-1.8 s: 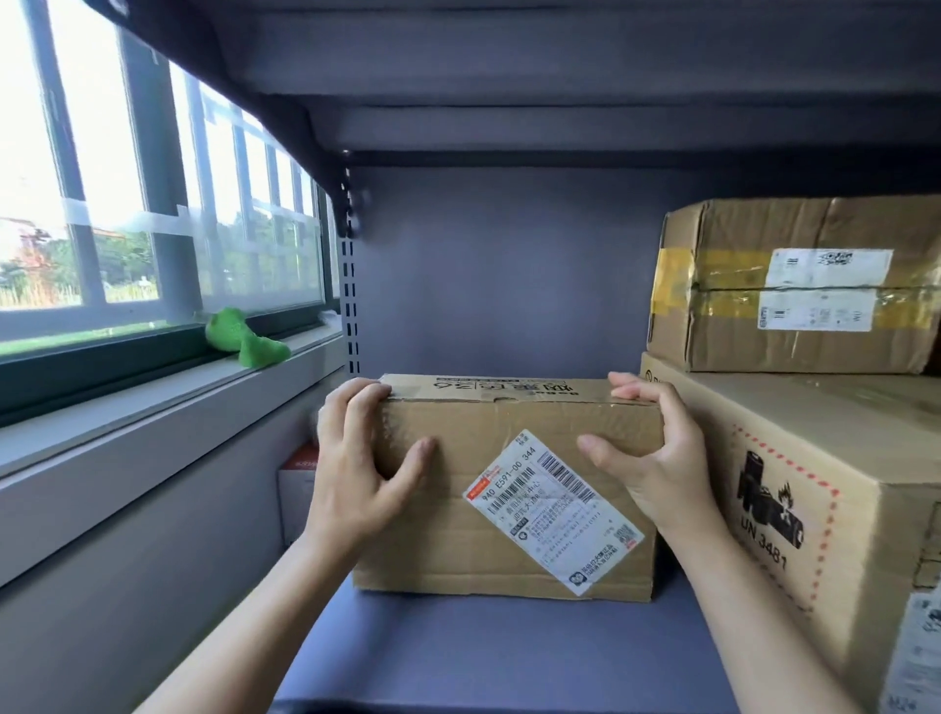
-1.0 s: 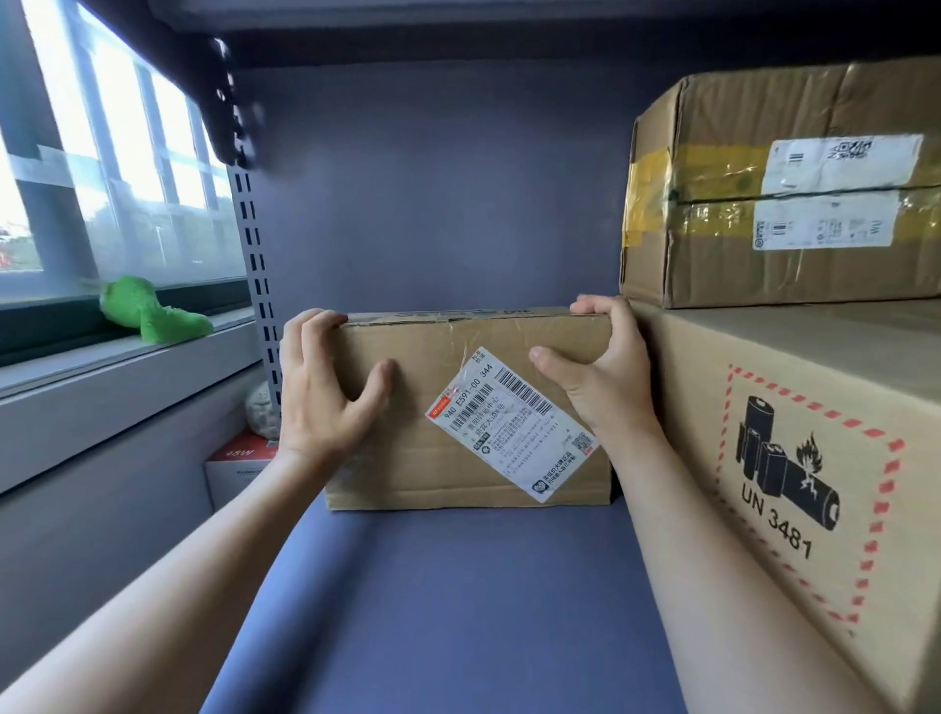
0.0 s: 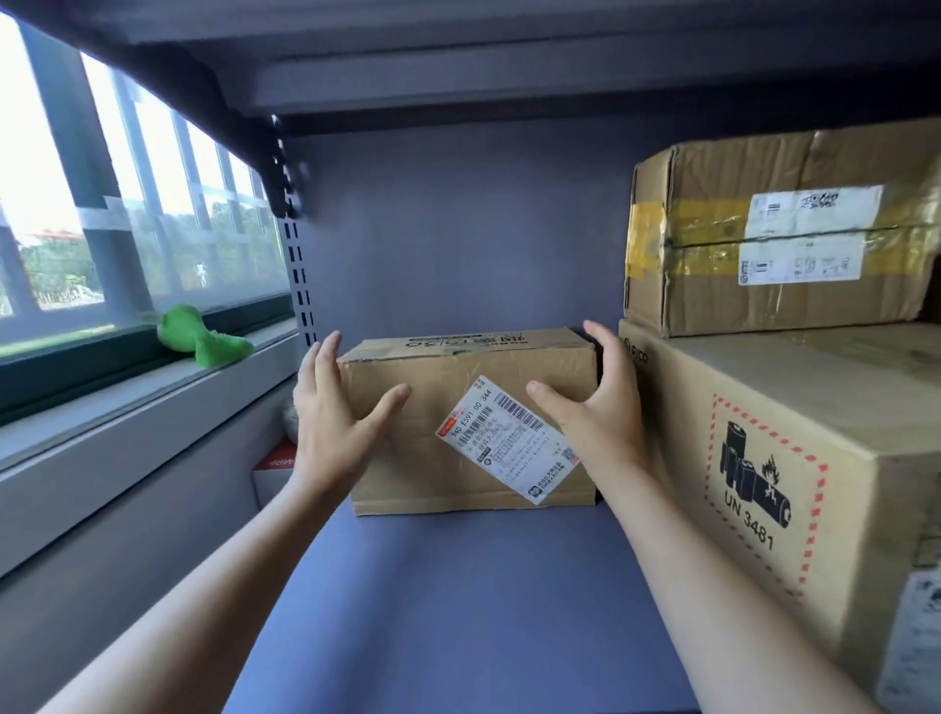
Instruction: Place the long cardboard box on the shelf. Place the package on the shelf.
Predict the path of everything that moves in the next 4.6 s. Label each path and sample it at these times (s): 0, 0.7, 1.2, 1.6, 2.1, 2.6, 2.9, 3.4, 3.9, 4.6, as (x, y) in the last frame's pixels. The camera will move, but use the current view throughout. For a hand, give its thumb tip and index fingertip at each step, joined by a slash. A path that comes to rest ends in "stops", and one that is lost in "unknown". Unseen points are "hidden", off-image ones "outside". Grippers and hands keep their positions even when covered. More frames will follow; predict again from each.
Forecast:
left hand: (400, 386)/(339, 332) outside unknown

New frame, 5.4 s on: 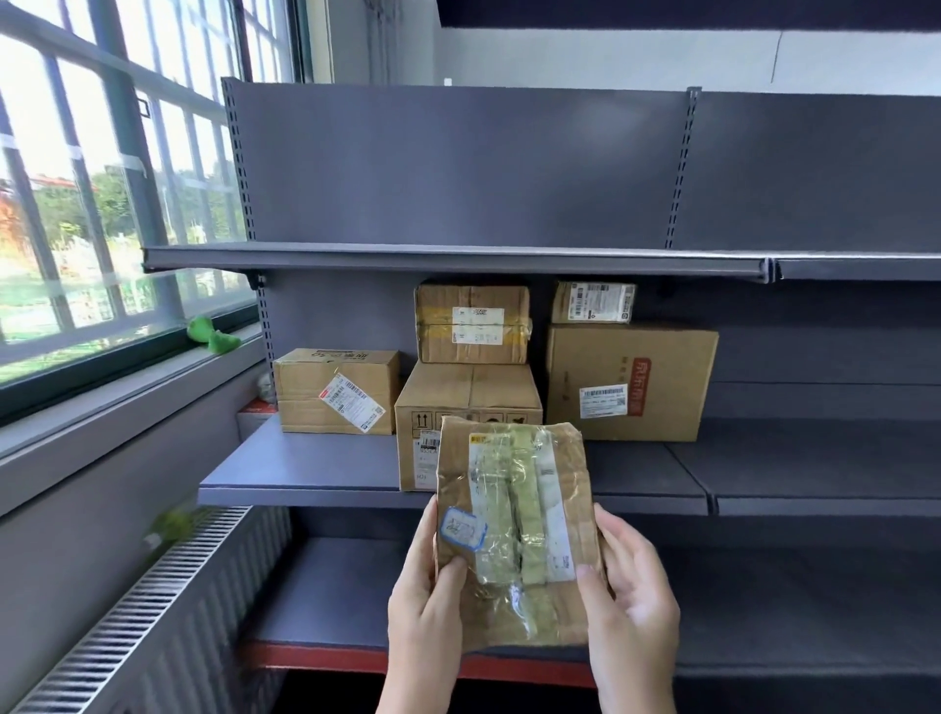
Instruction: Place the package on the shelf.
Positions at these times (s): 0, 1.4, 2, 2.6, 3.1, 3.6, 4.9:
crumpled taped package with blue sticker: (515, 530) (433, 609) (307, 483) (251, 415) (303, 331) (317, 330) (324, 332)
left hand: (454, 560)/(452, 495) (336, 605)/(387, 507) (232, 457)/(216, 418) (211, 391)/(202, 360) (270, 305)/(268, 294) (288, 307)/(284, 305) (285, 367)/(271, 335)
right hand: (576, 568)/(589, 514) (409, 524)/(403, 448) (339, 440)/(363, 392) (284, 392)/(303, 356) (324, 314)/(341, 292) (339, 315)/(355, 295) (344, 361)/(367, 336)

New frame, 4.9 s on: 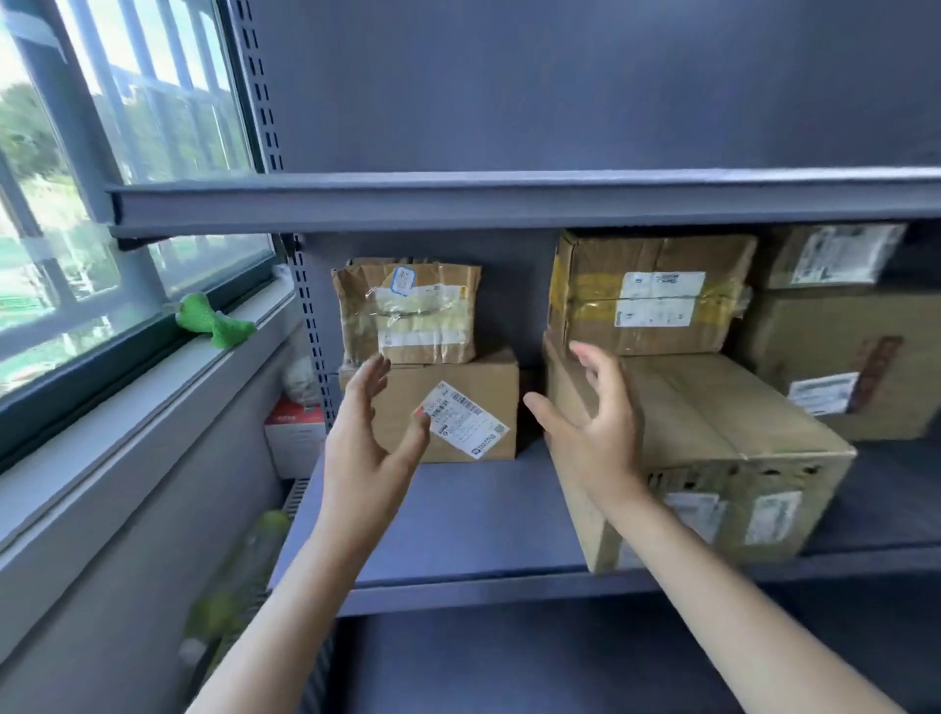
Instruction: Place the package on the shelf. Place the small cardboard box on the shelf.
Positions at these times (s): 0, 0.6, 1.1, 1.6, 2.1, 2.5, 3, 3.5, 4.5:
left hand: (422, 415)/(384, 355) outside/(858, 693) outside outside outside outside outside outside outside
right hand: (527, 395)/(561, 345) outside outside outside outside outside outside outside outside

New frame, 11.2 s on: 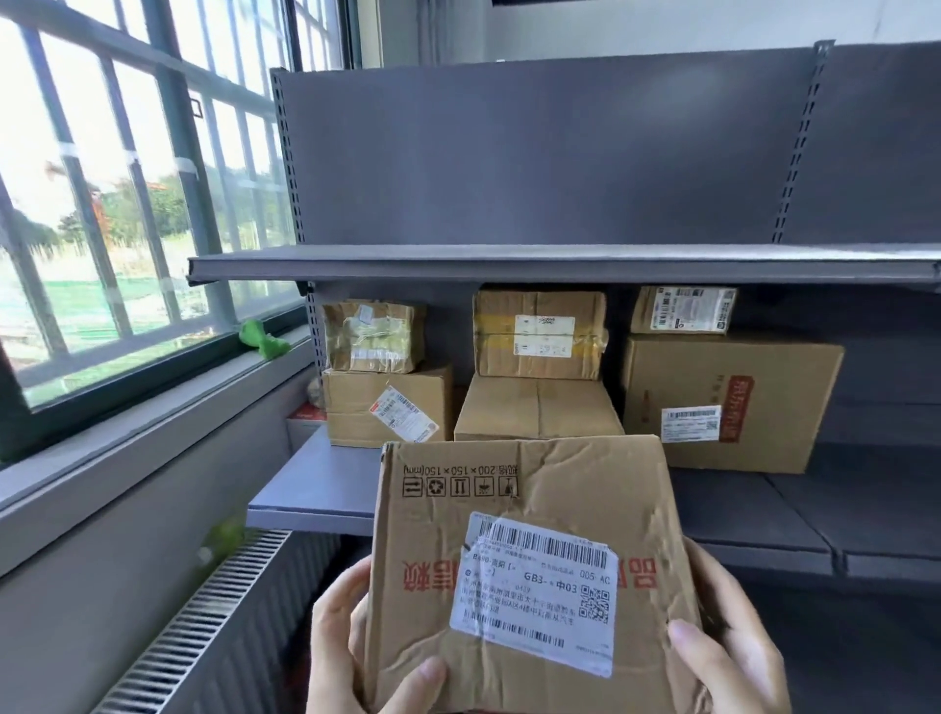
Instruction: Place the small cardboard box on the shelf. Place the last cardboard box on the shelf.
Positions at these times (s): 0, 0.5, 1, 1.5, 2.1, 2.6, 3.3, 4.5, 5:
small cardboard box with red characters: (532, 586) (540, 470) (531, 417) (552, 388) (547, 361) (547, 363) (547, 359) (532, 333) (532, 333)
left hand: (438, 680)/(391, 569) (382, 543)/(344, 473) (427, 457)/(387, 395) (478, 403)/(444, 357) (490, 409)/(457, 361) (488, 366)/(451, 311) (514, 341)/(484, 308) (489, 599)/(485, 577) outside
right hand: (668, 637)/(659, 541) (601, 545)/(608, 472) (575, 464)/(622, 391) (576, 413)/(614, 362) (562, 414)/(599, 372) (566, 379)/(606, 329) (562, 347)/(587, 307) (623, 646)/(647, 606) outside

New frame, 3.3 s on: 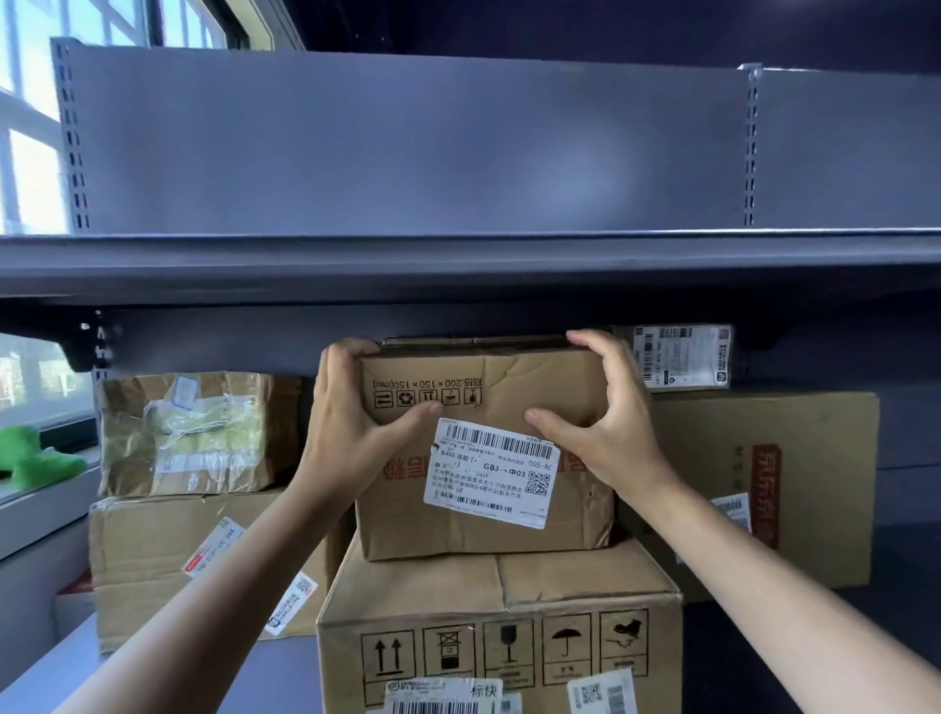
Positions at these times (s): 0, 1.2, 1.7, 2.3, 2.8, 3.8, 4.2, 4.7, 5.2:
small cardboard box with red characters: (485, 450) (462, 417) stops
left hand: (439, 407)/(379, 351) outside unknown
right hand: (526, 413)/(562, 336) outside unknown

